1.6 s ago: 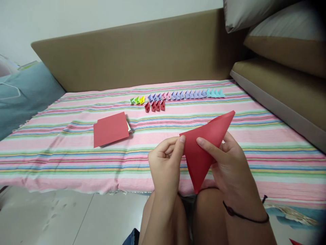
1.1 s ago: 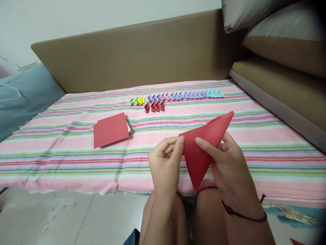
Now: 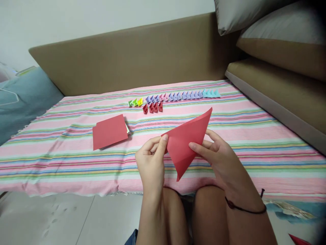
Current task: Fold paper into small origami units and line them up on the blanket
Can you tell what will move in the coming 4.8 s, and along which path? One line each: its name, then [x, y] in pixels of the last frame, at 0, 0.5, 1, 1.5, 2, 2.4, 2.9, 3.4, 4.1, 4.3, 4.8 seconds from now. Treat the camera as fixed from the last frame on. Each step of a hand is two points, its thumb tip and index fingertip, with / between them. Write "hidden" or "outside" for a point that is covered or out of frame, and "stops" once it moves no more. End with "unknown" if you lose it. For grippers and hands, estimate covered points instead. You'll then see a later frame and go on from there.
red square origami paper sheet: [184, 140] [183, 139] [185, 138] [185, 140] [187, 142] [186, 146] [183, 148] [183, 150] [181, 147] [182, 147] [193, 148]
left hand: [167, 136]/[169, 139] [166, 137]/[166, 137] [168, 135]/[168, 137] [167, 138]/[167, 138] [168, 140]/[167, 142] [168, 141]/[168, 143] [167, 143]/[166, 145] [165, 142]/[164, 144] [161, 140]/[160, 141] [161, 140]/[160, 141] [175, 140]/[173, 143]
right hand: [191, 142]/[193, 127] [194, 141]/[199, 127] [196, 140]/[198, 126] [200, 137]/[202, 125] [205, 135]/[207, 123] [211, 132]/[212, 123] [217, 131]/[221, 121] [221, 130]/[226, 122] [203, 134]/[205, 144] [203, 135]/[210, 147] [205, 135]/[201, 133]

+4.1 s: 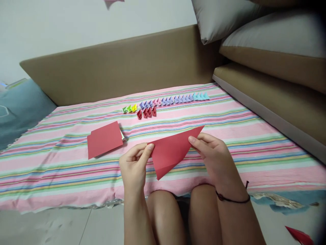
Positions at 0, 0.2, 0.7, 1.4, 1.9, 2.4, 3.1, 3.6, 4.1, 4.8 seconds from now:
red square origami paper sheet: [171, 150] [172, 150] [181, 151] [181, 151] [181, 151] [176, 149] [174, 146] [169, 144] [162, 143] [156, 141]
left hand: [152, 145]/[152, 146] [153, 145]/[151, 146] [164, 144]/[163, 147] [167, 146]/[166, 147] [166, 146]/[167, 148] [158, 143]/[160, 144] [154, 141]/[156, 141] [150, 141]/[151, 141] [143, 141]/[146, 140] [139, 141]/[140, 140]
right hand: [189, 137]/[192, 145] [189, 138]/[196, 148] [191, 138]/[188, 135] [182, 146]/[182, 140] [183, 145]/[183, 139] [176, 151]/[172, 151] [175, 145]/[172, 156] [168, 153]/[172, 166] [162, 160]/[164, 174] [161, 172]/[163, 179]

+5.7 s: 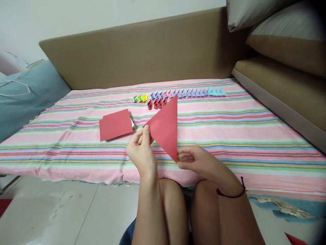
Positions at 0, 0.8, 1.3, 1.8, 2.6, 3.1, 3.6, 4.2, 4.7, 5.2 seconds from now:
red square origami paper sheet: [166, 127] [185, 126] [189, 123] [185, 136] [179, 129] [179, 132] [172, 125] [172, 123] [199, 119] [204, 125]
left hand: [150, 127]/[149, 127] [165, 126]/[167, 126] [163, 126]/[153, 113] [183, 128]/[181, 135] [152, 77]/[157, 85] [173, 124]/[178, 131] [159, 119]/[164, 123] [162, 119]/[164, 122] [196, 126]/[193, 124] [201, 145]/[196, 143]
right hand: [176, 165]/[174, 161] [194, 129]/[189, 129] [202, 128]/[197, 130] [192, 134]/[182, 139] [194, 132]/[186, 135] [190, 132]/[181, 134] [218, 126]/[217, 115] [234, 125]/[230, 125] [208, 126]/[205, 124] [213, 126]/[213, 130]

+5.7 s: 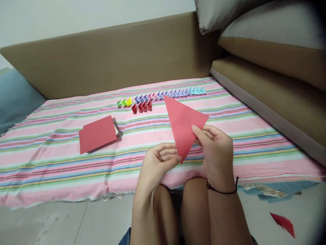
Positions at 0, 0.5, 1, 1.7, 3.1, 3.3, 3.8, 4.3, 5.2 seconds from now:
red square origami paper sheet: [184, 125] [169, 136] [172, 133] [160, 139] [166, 138] [160, 142] [168, 147] [168, 143] [169, 149]
left hand: [185, 160]/[180, 148] [163, 138]/[166, 140] [176, 143]/[169, 130] [149, 135]/[157, 132] [149, 146]/[147, 139] [147, 144]/[145, 138] [162, 145]/[164, 146] [152, 144]/[149, 134] [158, 145]/[166, 145]
right hand: [194, 127]/[193, 129] [178, 135]/[177, 134] [173, 138]/[176, 141] [176, 139]/[185, 118] [191, 139]/[193, 134] [191, 137]/[191, 136] [184, 139]/[182, 143] [186, 136]/[184, 139] [178, 143]/[177, 148]

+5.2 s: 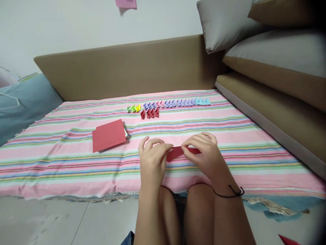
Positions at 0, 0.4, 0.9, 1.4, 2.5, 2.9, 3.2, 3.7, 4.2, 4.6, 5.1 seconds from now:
red square origami paper sheet: [177, 152] [165, 150] [172, 152] [177, 152] [180, 148] [166, 141] [172, 151] [177, 143] [177, 142] [177, 145] [187, 153]
left hand: [167, 147]/[174, 148] [159, 147]/[163, 148] [163, 148]/[168, 150] [171, 147]/[175, 149] [176, 148]/[182, 148] [156, 143]/[158, 143] [161, 141]/[162, 143] [169, 143]/[162, 137] [173, 142]/[176, 138] [165, 142]/[168, 138] [176, 148]/[169, 135]
right hand: [185, 147]/[184, 151] [208, 142]/[205, 142] [203, 145]/[200, 147] [184, 147]/[184, 151] [184, 148]/[182, 152] [209, 141]/[206, 140] [187, 144]/[183, 145] [190, 141]/[190, 148] [190, 140]/[192, 147] [192, 144]/[194, 134] [196, 144]/[195, 135]

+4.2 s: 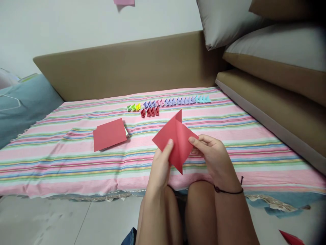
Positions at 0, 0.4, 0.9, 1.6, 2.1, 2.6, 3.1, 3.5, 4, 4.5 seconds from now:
red square origami paper sheet: [177, 140] [177, 143] [187, 151] [172, 143] [168, 143] [188, 137] [188, 148] [189, 145] [182, 146] [182, 143]
left hand: [173, 140]/[176, 136] [165, 140]/[168, 136] [176, 146]/[169, 133] [182, 156]/[177, 135] [179, 166]/[175, 150] [167, 143]/[165, 136] [170, 149]/[172, 145] [172, 151]/[174, 147] [170, 146]/[173, 139] [161, 138]/[176, 139]
right hand: [190, 138]/[192, 145] [192, 142]/[195, 132] [196, 141]/[195, 132] [186, 152]/[179, 153] [185, 156]/[174, 157] [201, 132]/[203, 130] [198, 139]/[201, 136] [201, 137]/[201, 135] [194, 137]/[184, 130] [183, 137]/[185, 130]

